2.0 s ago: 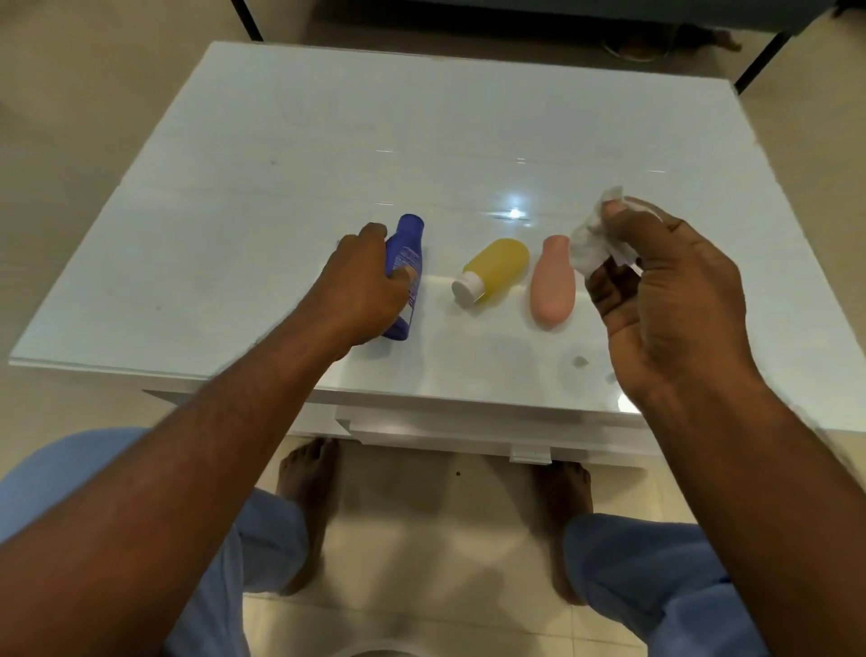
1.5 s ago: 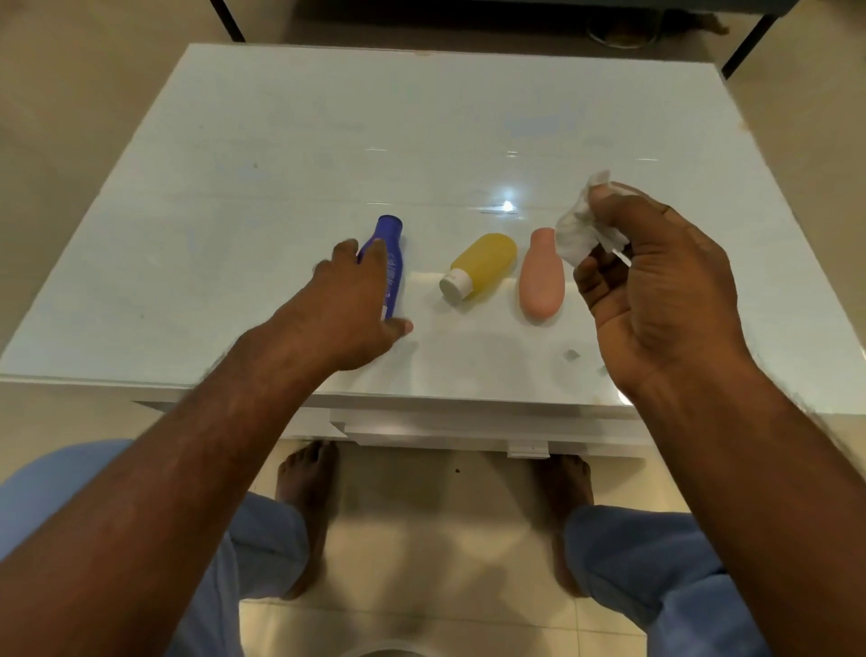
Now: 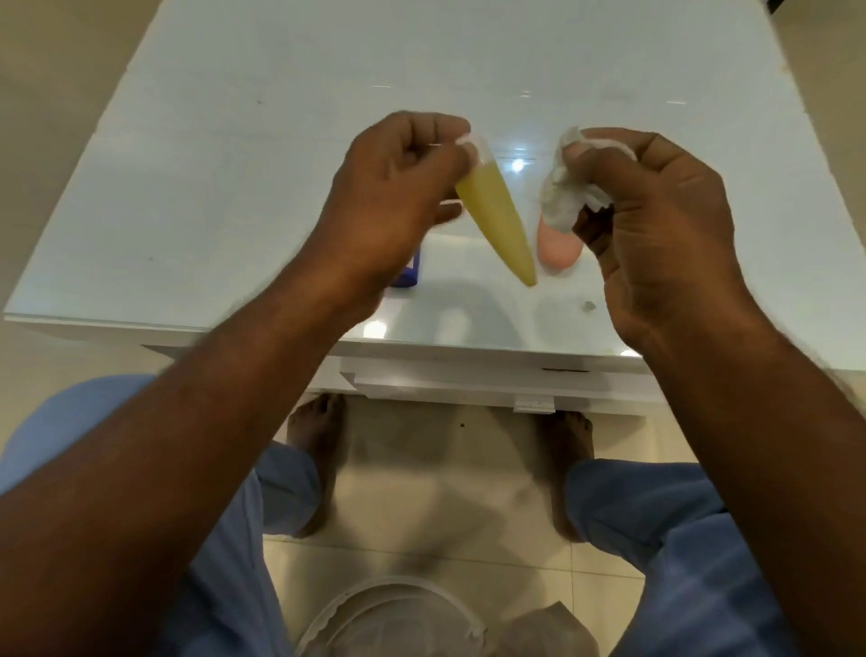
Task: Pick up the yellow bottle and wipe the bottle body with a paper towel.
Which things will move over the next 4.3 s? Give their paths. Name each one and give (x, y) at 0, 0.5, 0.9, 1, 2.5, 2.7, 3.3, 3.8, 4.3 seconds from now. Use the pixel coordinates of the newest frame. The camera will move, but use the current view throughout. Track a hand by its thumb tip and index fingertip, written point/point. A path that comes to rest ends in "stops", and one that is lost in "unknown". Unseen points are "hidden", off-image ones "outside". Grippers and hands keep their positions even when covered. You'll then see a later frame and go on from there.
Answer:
yellow bottle with white cap: (495, 213) (461, 215) (464, 234) (457, 239) (444, 215) (455, 220) (456, 226) (423, 199) (449, 217)
crumpled white paper towel: (574, 182) (517, 175) (515, 178) (478, 219) (490, 226) (511, 182) (515, 177) (466, 250) (505, 178)
left hand: (461, 148)/(465, 138) (441, 150)/(475, 162) (463, 164)/(466, 174) (451, 166)/(484, 188) (420, 125)/(467, 169) (436, 139)/(461, 166) (445, 123)/(448, 158) (391, 115)/(457, 154) (432, 124)/(470, 162)
right hand: (571, 155)/(571, 153) (502, 183)/(514, 169) (507, 198)/(502, 181) (490, 230)/(474, 217) (492, 233)/(486, 229) (511, 192)/(505, 178) (518, 189)/(508, 166) (477, 235)/(461, 250) (510, 181)/(523, 151)

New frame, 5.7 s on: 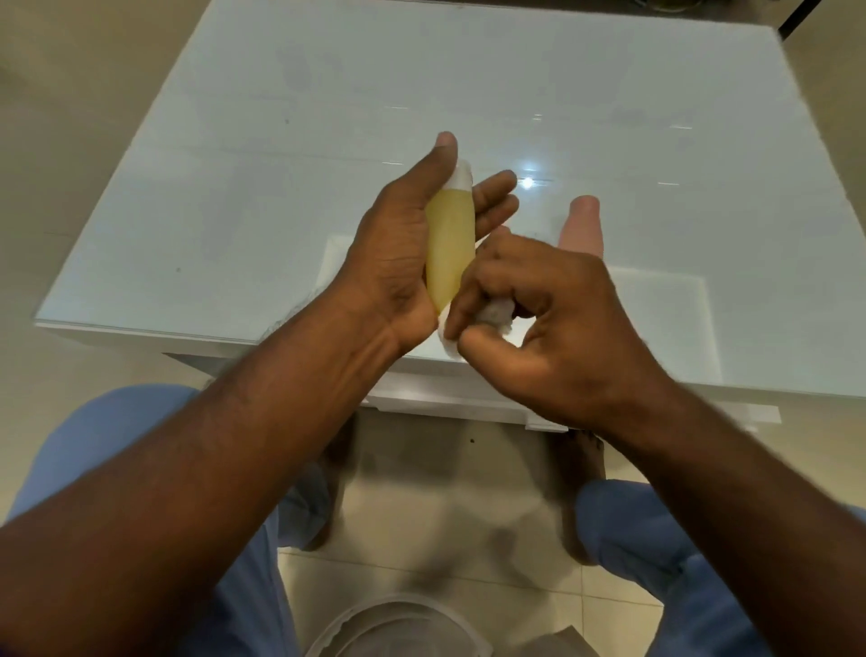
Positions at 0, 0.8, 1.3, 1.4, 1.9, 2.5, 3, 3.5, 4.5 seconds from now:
yellow bottle with white cap: (451, 240) (492, 274) (497, 251) (494, 254) (484, 260) (482, 260) (481, 258) (489, 261) (494, 253)
crumpled white paper towel: (479, 322) (539, 232) (544, 208) (544, 205) (540, 221) (540, 230) (530, 224) (534, 213) (540, 206)
left hand: (461, 145)/(480, 175) (516, 185)/(509, 210) (463, 177)/(490, 203) (479, 175)/(504, 204) (485, 182)/(514, 207) (499, 180)/(518, 190) (493, 173)/(508, 176) (498, 178)/(522, 192) (474, 189)/(506, 189)
right hand: (474, 317)/(470, 325) (551, 235)/(536, 229) (530, 225)/(529, 195) (535, 224)/(527, 185) (525, 219)/(525, 210) (524, 224)/(527, 224) (522, 221)/(526, 220) (527, 214)/(530, 213) (540, 204)/(530, 196)

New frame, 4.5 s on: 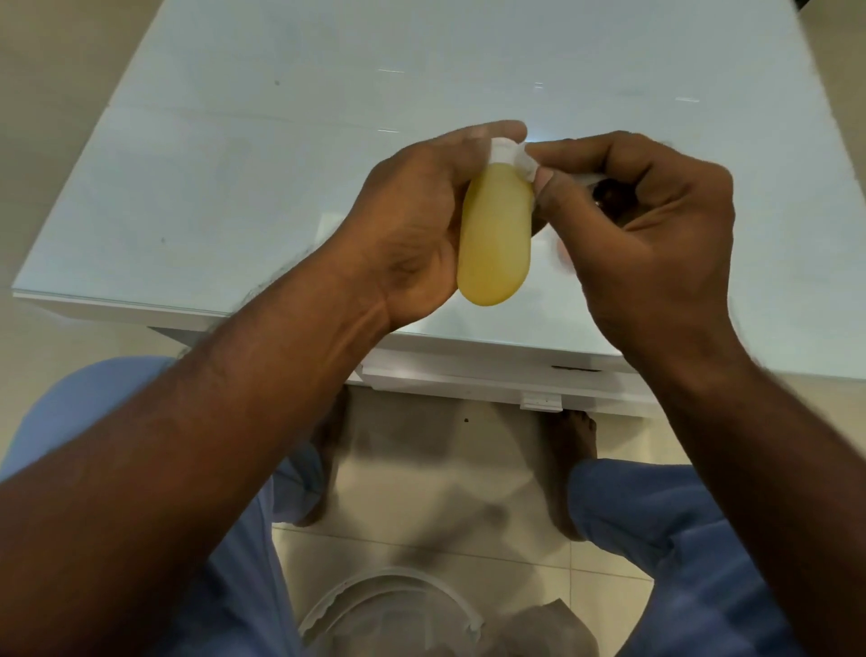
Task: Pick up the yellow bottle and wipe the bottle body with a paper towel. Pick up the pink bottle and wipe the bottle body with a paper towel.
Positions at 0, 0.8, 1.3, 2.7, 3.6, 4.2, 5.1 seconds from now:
yellow bottle with white cap: (497, 225) (432, 166) (546, 115) (498, 249) (503, 243) (498, 231) (497, 232)
crumpled white paper towel: (548, 173) (515, 191) (645, 117) (574, 261) (542, 319) stops
left hand: (478, 155)/(511, 157) (383, 114)/(404, 87) (482, 126)/(468, 99) (507, 224)/(489, 180) (473, 306)/(495, 238) (488, 302)/(500, 216) (483, 309)/(498, 218)
right hand: (548, 171)/(537, 163) (474, 237)/(504, 172) (625, 124)/(652, 96) (543, 252)/(535, 258) (514, 317)/(505, 277) (514, 319)/(504, 275) (512, 320)/(502, 283)

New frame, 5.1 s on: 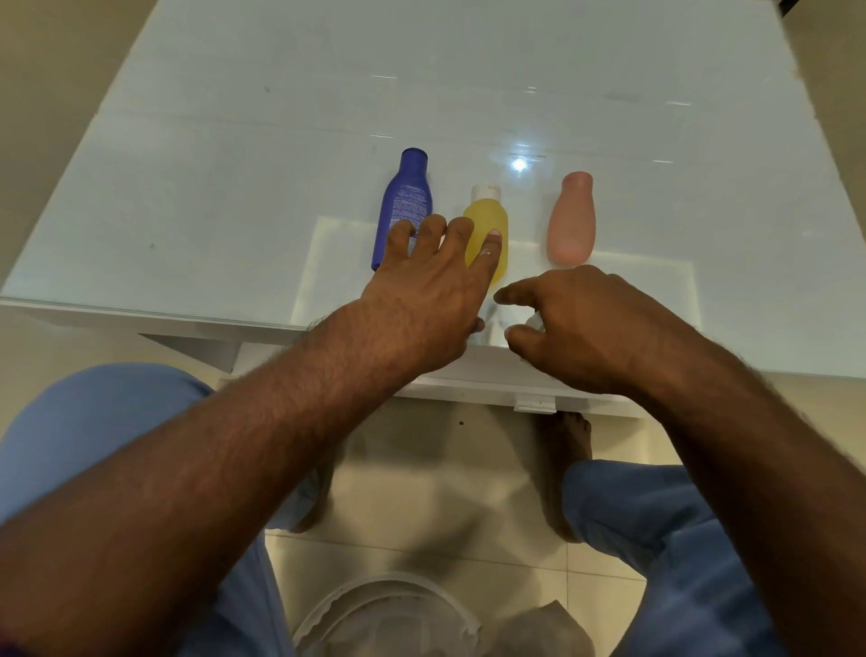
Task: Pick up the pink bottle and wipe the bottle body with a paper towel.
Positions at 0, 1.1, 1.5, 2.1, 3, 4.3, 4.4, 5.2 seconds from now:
yellow bottle with white cap: (486, 233) (503, 249) stops
pink bottle: (572, 221) (565, 221) (554, 193) (474, 210) (446, 202) (452, 205) stops
crumpled white paper towel: (534, 321) (573, 264) (586, 246) (560, 230) (470, 261) (470, 292) (492, 230) (488, 257)
left hand: (473, 310)/(487, 220) (487, 271)/(473, 192) (512, 200)/(480, 184) (478, 200)/(476, 200) (442, 158)/(473, 173) (464, 153)/(486, 203) (475, 147)/(502, 181) (460, 153)/(486, 195)
right hand: (502, 321)/(492, 284) (579, 253)/(551, 233) (593, 223)/(552, 200) (560, 210)/(532, 180) (468, 264)/(453, 255) (458, 291)/(451, 292) (493, 237)/(485, 231) (481, 261)/(458, 260)

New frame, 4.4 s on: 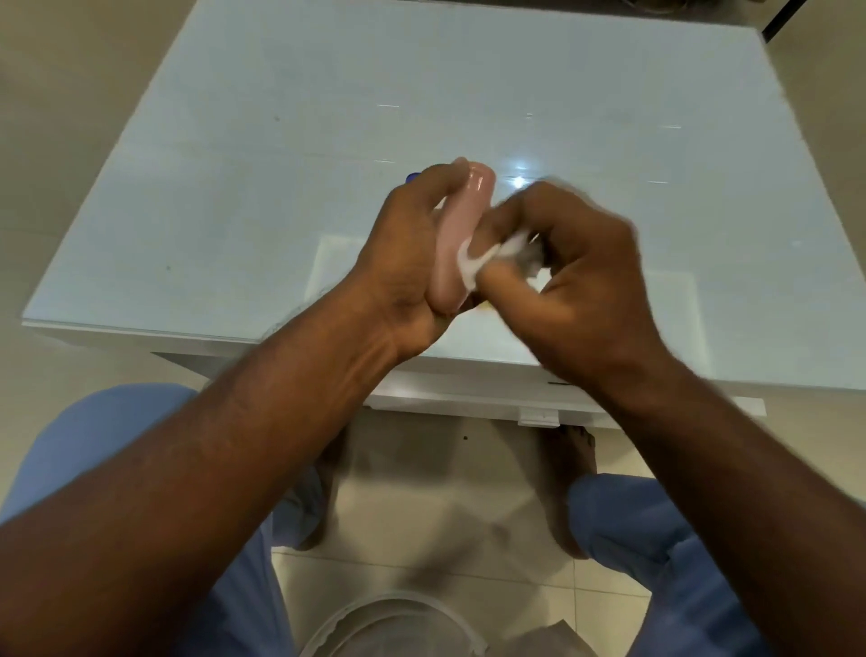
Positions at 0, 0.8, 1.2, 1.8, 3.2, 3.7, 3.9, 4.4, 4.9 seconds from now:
pink bottle: (459, 237) (456, 237) (455, 227) (478, 231) (466, 220) (458, 223) (472, 239) (474, 247) (472, 230)
crumpled white paper towel: (494, 255) (490, 280) (485, 283) (536, 215) (488, 266) (471, 302) (520, 224) (519, 222) (528, 214)
left hand: (477, 178)/(502, 209) (463, 183)/(488, 222) (459, 175)/(485, 211) (448, 162)/(464, 190) (454, 169)/(494, 203) (442, 153)/(499, 194) (457, 155)/(484, 195) (459, 183)/(475, 208) (437, 146)/(480, 178)
right hand: (495, 262)/(487, 256) (484, 284)/(462, 283) (479, 285)/(456, 285) (533, 222)/(514, 205) (480, 271)/(464, 262) (466, 300)/(450, 305) (523, 229)/(508, 219) (521, 237)/(503, 224) (532, 219)/(514, 207)

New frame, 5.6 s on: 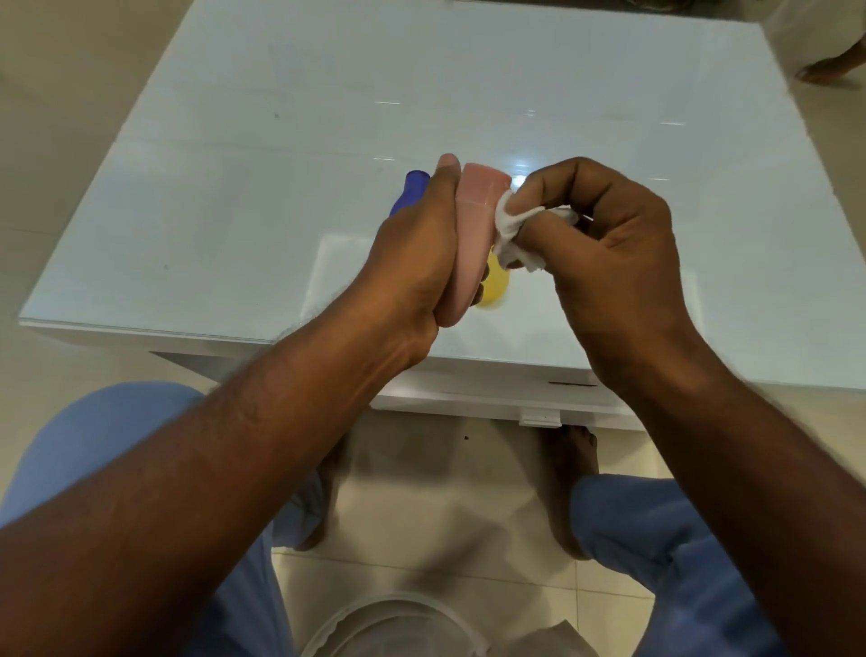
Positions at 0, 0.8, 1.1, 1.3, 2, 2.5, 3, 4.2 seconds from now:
pink bottle: (471, 244) (495, 248) (490, 238) (486, 240) (460, 236) (500, 233) (511, 222) (478, 239)
crumpled white paper towel: (521, 228) (550, 217) (550, 215) (552, 216) (538, 232) (543, 260) hidden (513, 209)
left hand: (444, 162)/(469, 212) (497, 250)/(456, 196) (500, 237)/(500, 201) (491, 244)/(480, 201) (445, 200)/(466, 192) (493, 210)/(502, 192) (466, 136)/(542, 209) (455, 145)/(483, 178)
right hand: (520, 220)/(509, 214) (555, 206)/(547, 193) (556, 206)/(545, 192) (559, 206)/(548, 194) (554, 226)/(521, 207) (481, 238)/(490, 249) (486, 234)/(497, 247) (516, 222)/(504, 193)

